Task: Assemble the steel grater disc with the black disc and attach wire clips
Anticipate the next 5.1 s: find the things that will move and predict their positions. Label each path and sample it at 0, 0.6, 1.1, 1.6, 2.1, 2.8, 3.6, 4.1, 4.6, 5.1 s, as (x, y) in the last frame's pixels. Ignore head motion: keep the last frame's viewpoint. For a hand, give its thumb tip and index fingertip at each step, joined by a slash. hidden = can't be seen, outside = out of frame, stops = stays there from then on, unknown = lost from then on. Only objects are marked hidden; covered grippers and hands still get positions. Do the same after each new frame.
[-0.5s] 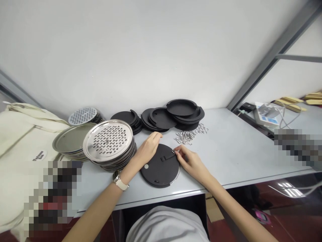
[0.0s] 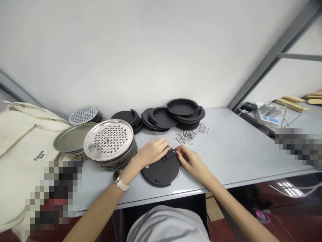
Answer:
left hand: (169, 148)/(166, 149) (161, 145)/(168, 148) (163, 147)/(169, 149) (173, 158)/(168, 153) (172, 157)/(162, 157) stops
right hand: (177, 152)/(176, 154) (178, 152)/(176, 155) (178, 152)/(176, 155) (178, 153)/(174, 150) (177, 152)/(171, 150) (176, 153)/(171, 152) (177, 153)/(173, 152) stops

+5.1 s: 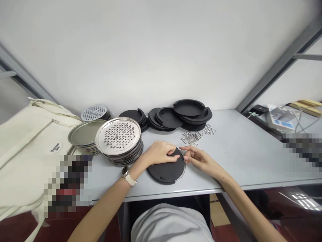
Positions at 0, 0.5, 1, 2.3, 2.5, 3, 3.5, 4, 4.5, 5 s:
left hand: (178, 157)/(168, 155) (178, 157)/(169, 155) (178, 157)/(168, 155) (177, 157)/(168, 154) (177, 157)/(168, 155) (177, 157)/(169, 155) (177, 157)/(181, 147) (177, 157)/(182, 150) (178, 157)/(182, 150) (179, 156)/(189, 147)
right hand: (186, 156)/(180, 150) (185, 156)/(180, 150) (185, 153)/(180, 151) (184, 156)/(178, 151) (184, 156)/(179, 151) (184, 155)/(178, 149) (184, 155)/(185, 157) (184, 155)/(186, 158) (184, 154)/(185, 158) (184, 154)/(183, 158)

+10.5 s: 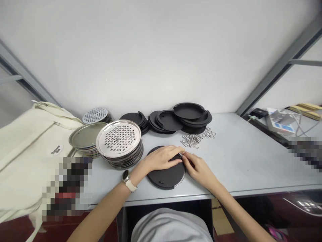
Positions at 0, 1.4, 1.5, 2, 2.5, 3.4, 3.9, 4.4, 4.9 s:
left hand: (181, 161)/(187, 155) (181, 162)/(186, 156) (181, 162)/(187, 155) (182, 162)/(186, 155) (181, 162)/(187, 156) (182, 162)/(187, 156) (181, 160)/(184, 155) (181, 161)/(183, 155) (181, 161)/(180, 157)
right hand: (183, 157)/(181, 162) (184, 158)/(180, 160) (184, 158)/(181, 162) (184, 159)/(181, 162) (184, 158)/(183, 164) (184, 160)/(187, 167) stops

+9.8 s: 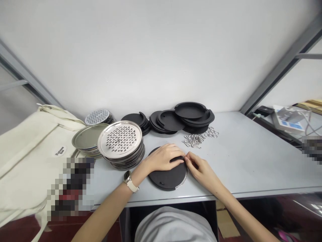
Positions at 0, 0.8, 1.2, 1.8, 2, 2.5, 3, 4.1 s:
left hand: (183, 162)/(188, 159) (183, 162)/(179, 156) (179, 163)/(174, 161) (180, 163)/(175, 160) (180, 162)/(175, 159) (180, 162)/(175, 159) (180, 163)/(177, 158) (180, 155)/(179, 156)

